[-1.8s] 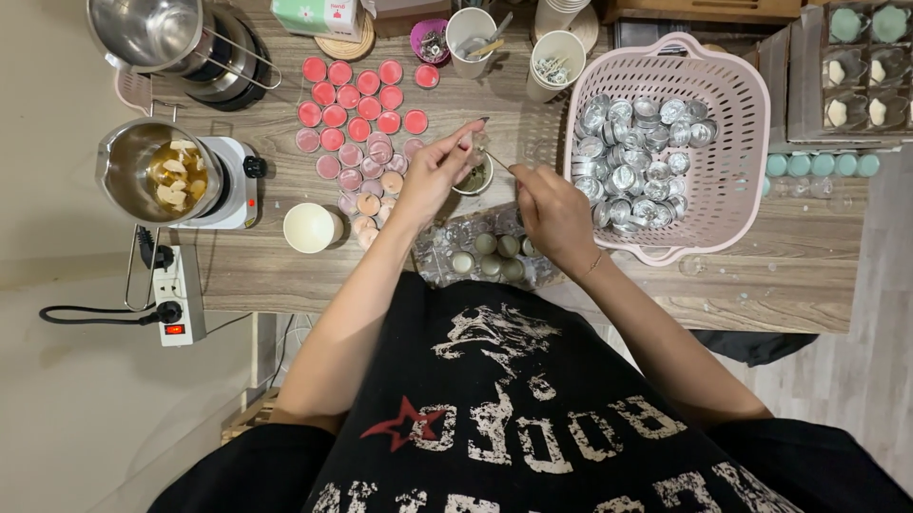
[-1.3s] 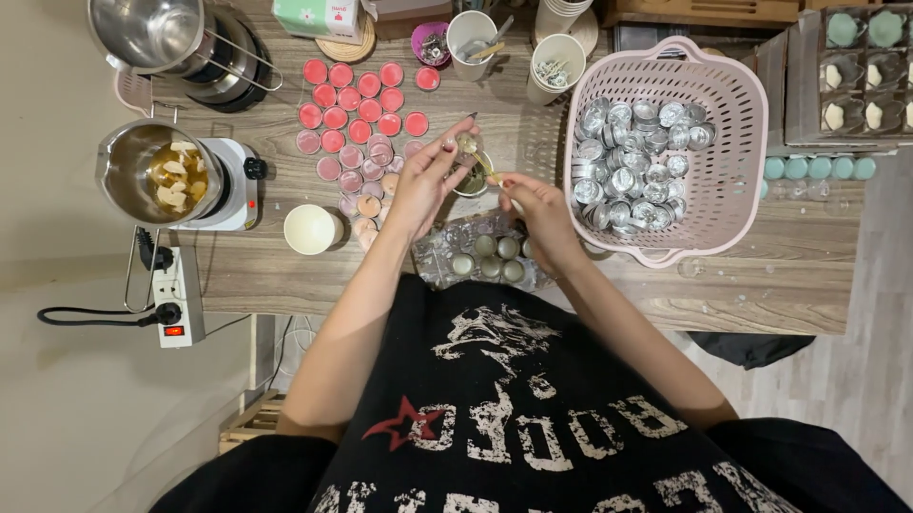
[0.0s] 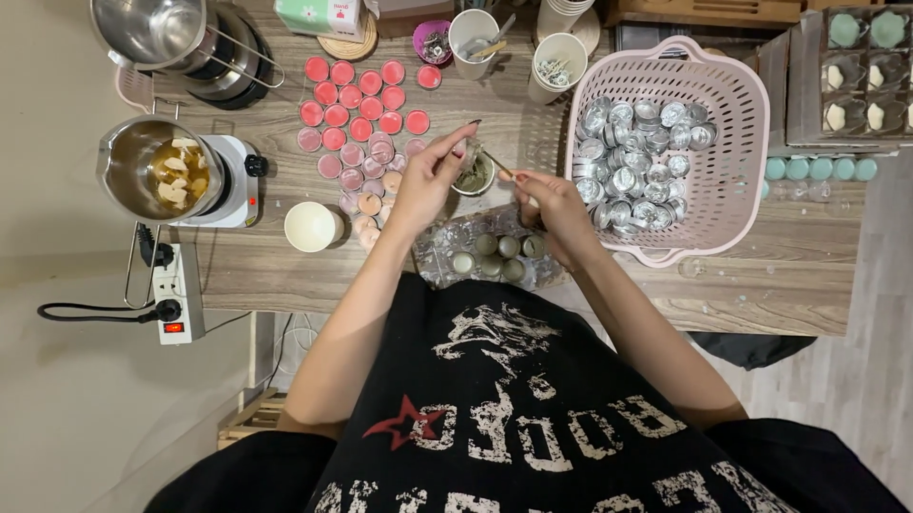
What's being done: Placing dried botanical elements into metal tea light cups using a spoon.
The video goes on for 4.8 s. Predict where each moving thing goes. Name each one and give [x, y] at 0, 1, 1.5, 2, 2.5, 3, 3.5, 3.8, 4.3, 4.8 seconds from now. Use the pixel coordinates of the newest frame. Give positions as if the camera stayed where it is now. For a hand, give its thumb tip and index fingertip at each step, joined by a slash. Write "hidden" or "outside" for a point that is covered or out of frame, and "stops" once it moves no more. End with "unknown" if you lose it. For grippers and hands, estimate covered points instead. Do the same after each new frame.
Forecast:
small gold spoon: [498, 165] [496, 168] [483, 172] [487, 182] [481, 170] [489, 189] [496, 180] [558, 208] [680, 262] [524, 267]
clear tea light cup: [471, 145] [458, 137] [454, 150] [436, 149] [456, 149] [442, 135] [496, 192] [565, 223] [654, 268] [649, 280]
left hand: [462, 156]/[473, 128] [456, 141]/[466, 116] [451, 149]/[462, 126] [418, 147]/[434, 123] [445, 154]/[456, 134] [439, 145]/[444, 119] [468, 196]/[485, 188] [492, 223]/[509, 225] [436, 261]/[411, 225] [438, 265]/[431, 232]
right hand: [519, 182]/[501, 175] [520, 183]/[503, 172] [510, 189]/[498, 178] [508, 199]/[498, 186] [502, 187]/[497, 178] [505, 196]/[499, 194] [493, 226]/[508, 182] [550, 239]/[572, 208] [648, 269]/[678, 270] [525, 283]/[540, 264]

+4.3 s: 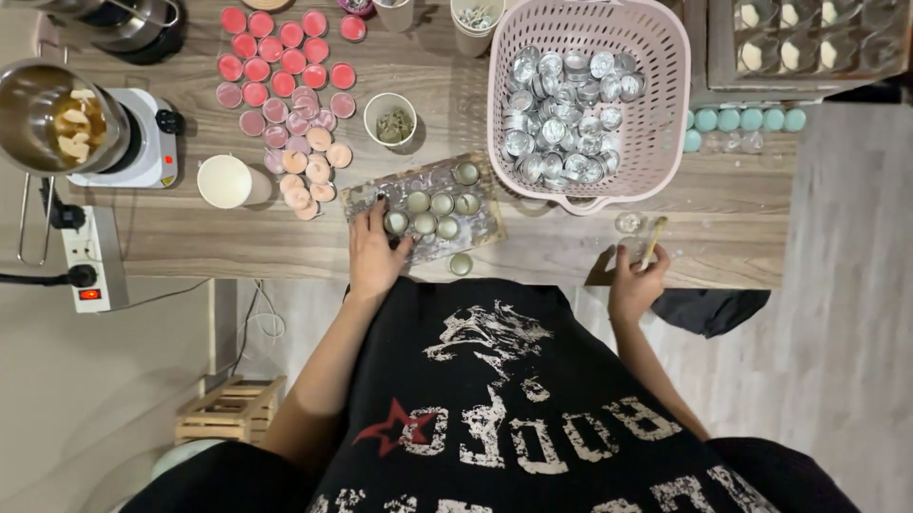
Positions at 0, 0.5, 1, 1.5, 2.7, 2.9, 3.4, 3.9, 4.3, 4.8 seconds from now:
small gold spoon: [653, 241] [499, 245] [477, 251] [492, 248] [437, 192] [440, 190] [446, 190] [445, 184] [439, 174] [433, 174]
clear tea light cup: [631, 249] [633, 269] stops
clear tea light cup: [461, 264] [461, 264] [467, 277] [491, 270] [358, 188] [372, 185] [387, 178] [401, 170] [402, 157] [397, 147]
left hand: [409, 239]/[381, 200] [410, 242]/[403, 207] [407, 232]/[403, 202] [396, 211]/[385, 178] [396, 161]/[424, 143] [404, 158]/[429, 140] [412, 157]/[437, 143] [418, 153]/[442, 141] [412, 147]/[433, 135] [404, 146]/[420, 131]
right hand: [622, 248]/[651, 248] [500, 262]/[516, 242] [471, 280]/[486, 254] [489, 272]/[506, 252] [449, 203]/[452, 218] [451, 204]/[455, 218] [457, 206]/[457, 219] [454, 195]/[455, 216] [449, 187]/[448, 206] [436, 184]/[441, 196]

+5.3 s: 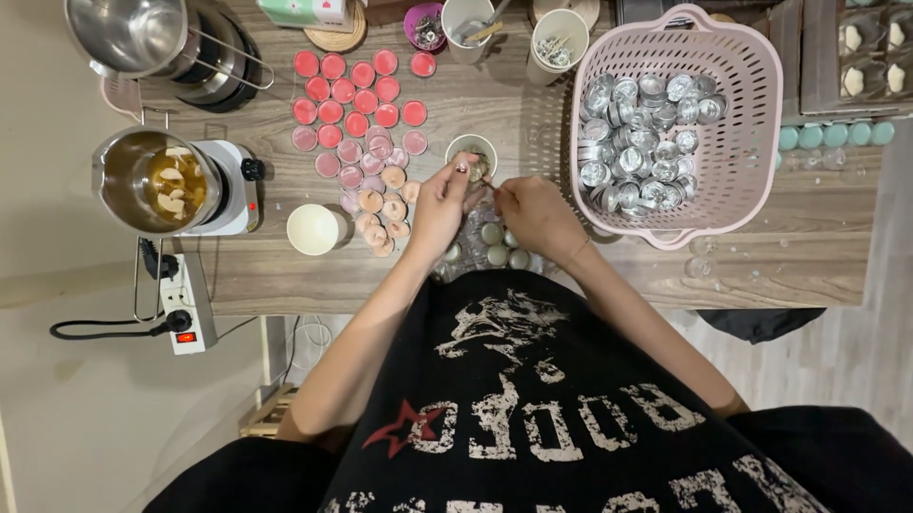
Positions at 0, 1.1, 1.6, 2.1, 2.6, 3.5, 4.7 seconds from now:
small gold spoon: [488, 185] [484, 185] [486, 171] [505, 171] [489, 169] [484, 159] [489, 154]
left hand: [464, 167]/[482, 161] [460, 145]/[465, 147] [455, 134]/[471, 155] [466, 158]/[474, 127] [437, 141]/[466, 147] [456, 140]/[455, 166] [464, 143]/[483, 153]
right hand: [498, 192]/[502, 208] [494, 186]/[495, 198] [494, 179]/[496, 189] [520, 184]/[524, 187] [501, 180]/[496, 179] [489, 163]/[490, 166] [501, 160]/[498, 162]

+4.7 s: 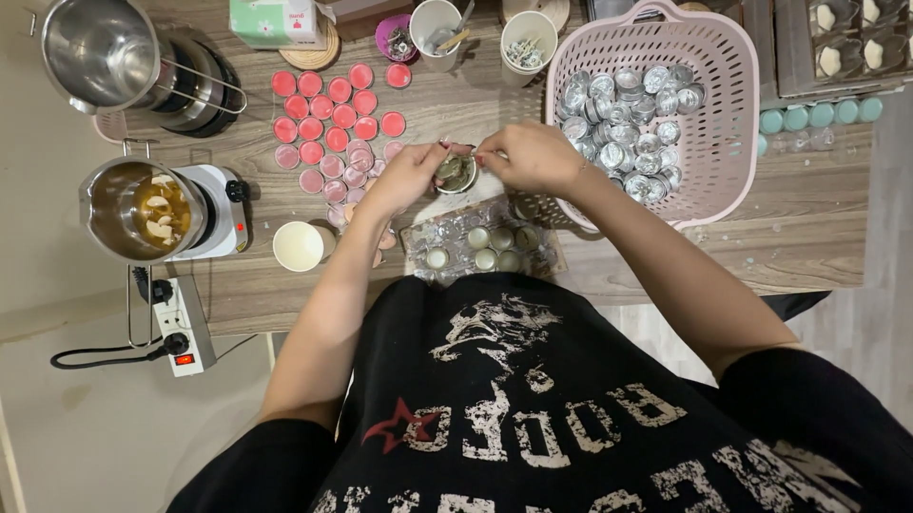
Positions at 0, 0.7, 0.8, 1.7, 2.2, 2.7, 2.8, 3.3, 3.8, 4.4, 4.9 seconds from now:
small gold spoon: [469, 154] [475, 168] [474, 171] [476, 195] [583, 248] [641, 245] [634, 245] [556, 227] [464, 193] [467, 188] [465, 186]
clear tea light cup: [451, 165] [424, 147] [422, 158] [476, 221] [574, 265] [625, 255] [619, 257] [612, 287] stops
clear tea light cup: [526, 238] [526, 238] [526, 238] [526, 238] [526, 238] [526, 238] [526, 238] [427, 240] [345, 223] [351, 204] [372, 202]
left hand: [446, 145]/[466, 153] [422, 139]/[431, 128] [408, 139]/[429, 132] [468, 209]/[488, 199] [489, 222]/[480, 198] [492, 247]/[457, 195] [493, 244]/[462, 194] [475, 228]/[448, 190] [409, 169]/[433, 165] [419, 158]/[443, 141] [427, 158]/[450, 149]
right hand: [481, 159]/[480, 161] [487, 172]/[492, 180] [484, 184]/[488, 181] [478, 238]/[489, 195] [573, 279]/[587, 251] [619, 261]/[648, 240] [610, 263]/[644, 240] [555, 247]/[560, 237] [473, 210]/[472, 204] [481, 203]/[474, 201] [478, 200]/[471, 205]

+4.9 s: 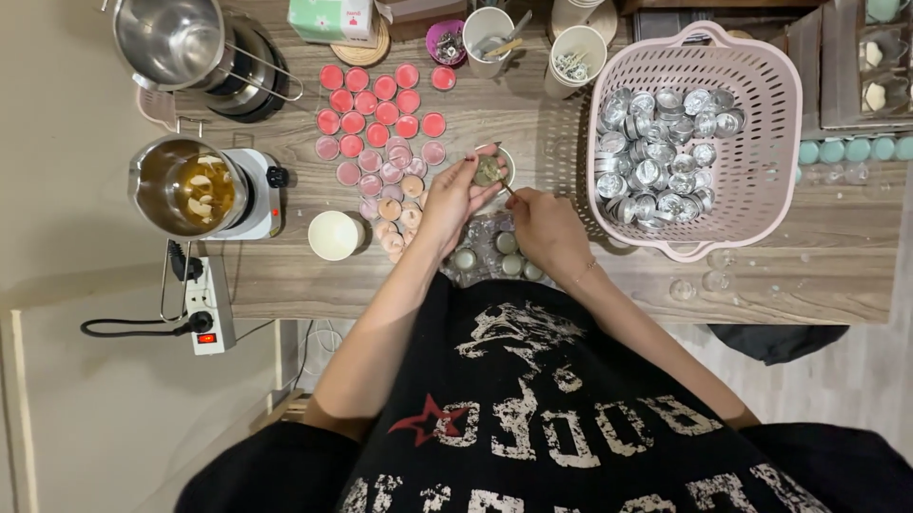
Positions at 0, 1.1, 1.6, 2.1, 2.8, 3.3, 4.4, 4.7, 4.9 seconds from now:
small gold spoon: [506, 187] [506, 178] [510, 183] [506, 173] [516, 175] [506, 172] [512, 170] [515, 174] [498, 170]
left hand: [471, 157]/[492, 150] [476, 160]/[495, 160] [480, 153]/[496, 160] [489, 149]/[488, 147] [480, 155]/[484, 135] [471, 145]/[494, 163] [483, 151]/[475, 147] [461, 137]/[473, 164] [469, 143]/[477, 184]
right hand: [519, 201]/[510, 206] [521, 186]/[511, 206] [525, 186]/[514, 191] [517, 186]/[506, 192] [527, 190]/[526, 189] [512, 181]/[510, 179] [527, 178]/[519, 169] [542, 184]/[531, 175] [522, 183]/[510, 166]

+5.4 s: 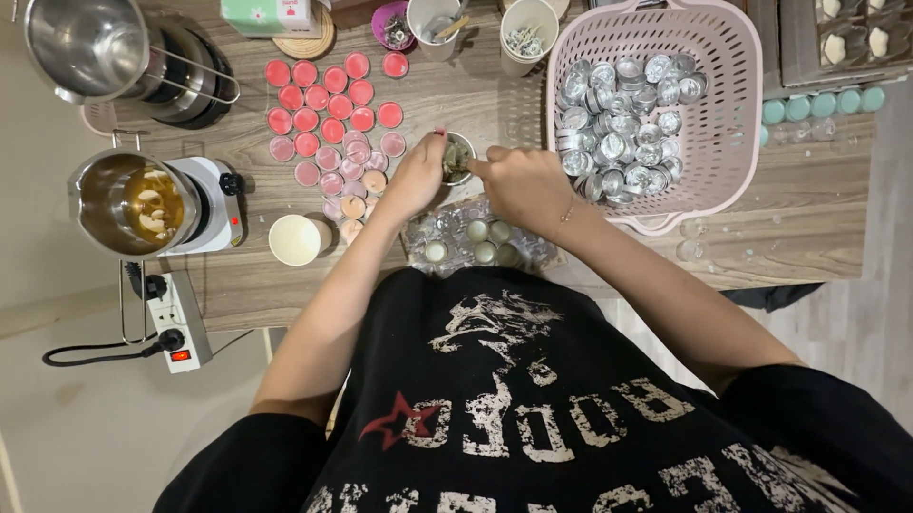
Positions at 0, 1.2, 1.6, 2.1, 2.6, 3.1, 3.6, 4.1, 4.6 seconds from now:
small gold spoon: [462, 165] [464, 169] [463, 164] [479, 150] [478, 156] [459, 137] [491, 193] [636, 241] [595, 245]
clear tea light cup: [452, 157] [443, 160] [445, 157] [438, 150] [434, 157] [471, 174] [499, 218] [628, 262] [612, 252]
left hand: [439, 133]/[445, 145] [425, 134]/[441, 166] [437, 140]/[434, 140] [442, 169]/[433, 133] [424, 164]/[435, 146] [447, 174]/[469, 167] [465, 215]/[475, 211] [481, 227]/[478, 216] [512, 204]/[515, 168]
right hand: [497, 179]/[472, 171] [488, 183]/[476, 178] [483, 183]/[476, 177] [496, 176]/[490, 171] [498, 182]/[492, 179] [461, 193]/[473, 146] [487, 236]/[495, 202] [614, 266]/[638, 247] [605, 270]/[606, 257]

